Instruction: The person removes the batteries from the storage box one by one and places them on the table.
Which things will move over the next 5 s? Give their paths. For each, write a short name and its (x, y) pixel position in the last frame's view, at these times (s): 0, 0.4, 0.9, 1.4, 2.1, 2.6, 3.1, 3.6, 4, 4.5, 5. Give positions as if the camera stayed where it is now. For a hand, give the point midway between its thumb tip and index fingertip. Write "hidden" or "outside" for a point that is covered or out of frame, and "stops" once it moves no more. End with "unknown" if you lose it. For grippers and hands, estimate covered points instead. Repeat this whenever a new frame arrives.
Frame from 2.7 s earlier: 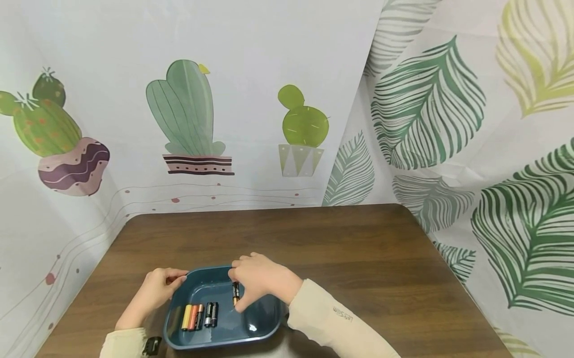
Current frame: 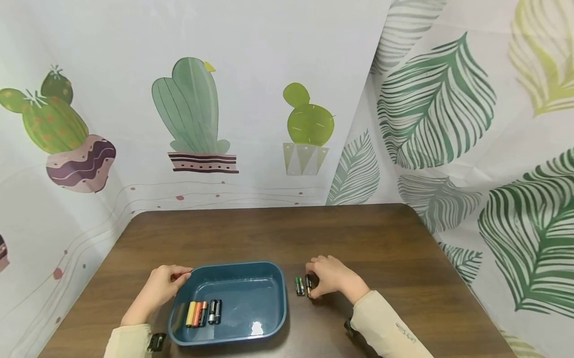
right hand: (312, 288) (311, 288) (309, 288) (309, 287) (277, 268) (251, 269) (230, 275) (215, 287) (211, 299) (210, 308) (213, 309)

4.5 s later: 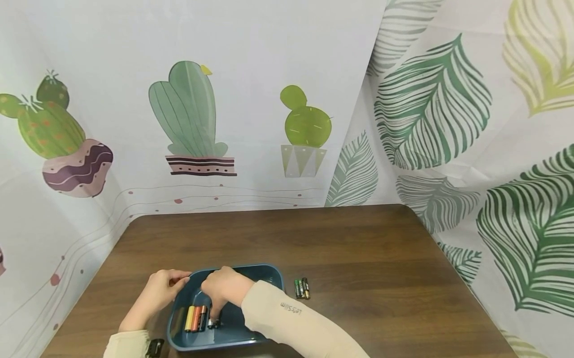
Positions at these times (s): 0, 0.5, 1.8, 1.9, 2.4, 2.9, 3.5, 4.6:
black battery: (217, 321) (217, 322) hidden hidden hidden hidden (236, 296) (299, 274)
right hand: (209, 312) (212, 313) (215, 318) (215, 317) (216, 311) (220, 307) (235, 301) (301, 279)

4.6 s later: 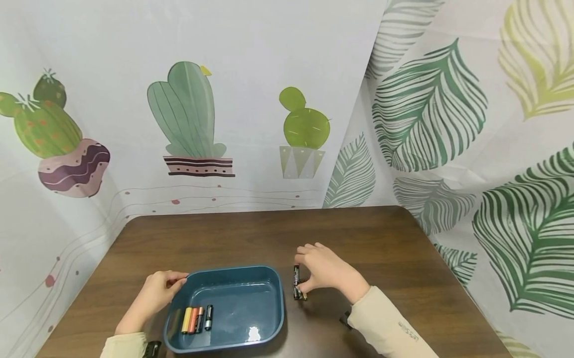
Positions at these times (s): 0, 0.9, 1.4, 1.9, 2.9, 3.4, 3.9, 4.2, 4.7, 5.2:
black battery: (297, 275) (310, 288) stops
right hand: (299, 280) (313, 289) (312, 291) (311, 284) (263, 272) (243, 278) (222, 287) (213, 294) (208, 308) (209, 314)

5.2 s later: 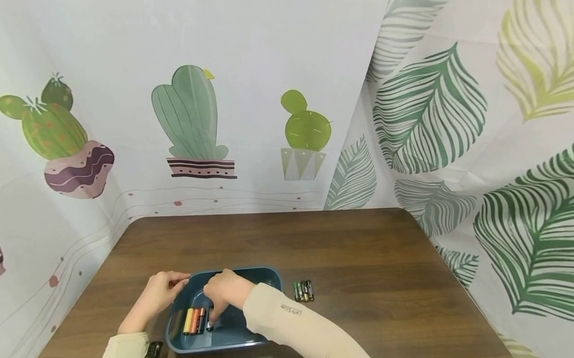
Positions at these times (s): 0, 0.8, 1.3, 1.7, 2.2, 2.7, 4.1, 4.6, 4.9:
black and silver battery: (210, 320) hidden hidden hidden hidden hidden (259, 284) (282, 274) (296, 274)
right hand: (211, 314) (208, 319) (208, 321) (209, 320) (211, 314) (220, 312) (260, 287) (284, 279) (298, 277)

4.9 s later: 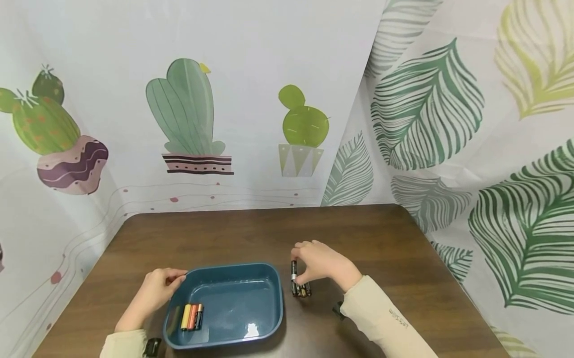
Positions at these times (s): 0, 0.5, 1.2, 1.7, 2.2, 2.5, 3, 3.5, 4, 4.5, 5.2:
black and silver battery: (294, 271) (311, 276) (313, 284) stops
right hand: (296, 274) (314, 277) (315, 285) (315, 285) (315, 282) (308, 272) (275, 264) (235, 273) (208, 289) (198, 303) (195, 315)

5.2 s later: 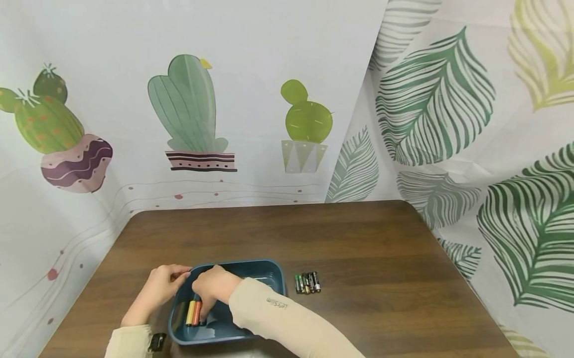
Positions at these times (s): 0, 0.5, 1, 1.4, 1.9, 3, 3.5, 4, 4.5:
black battery with orange top: (204, 316) hidden hidden hidden hidden (234, 285) (248, 281) (264, 275) (282, 270)
right hand: (199, 312) (198, 316) (200, 318) (203, 316) (207, 309) (236, 291) (250, 286) (268, 280) (286, 276)

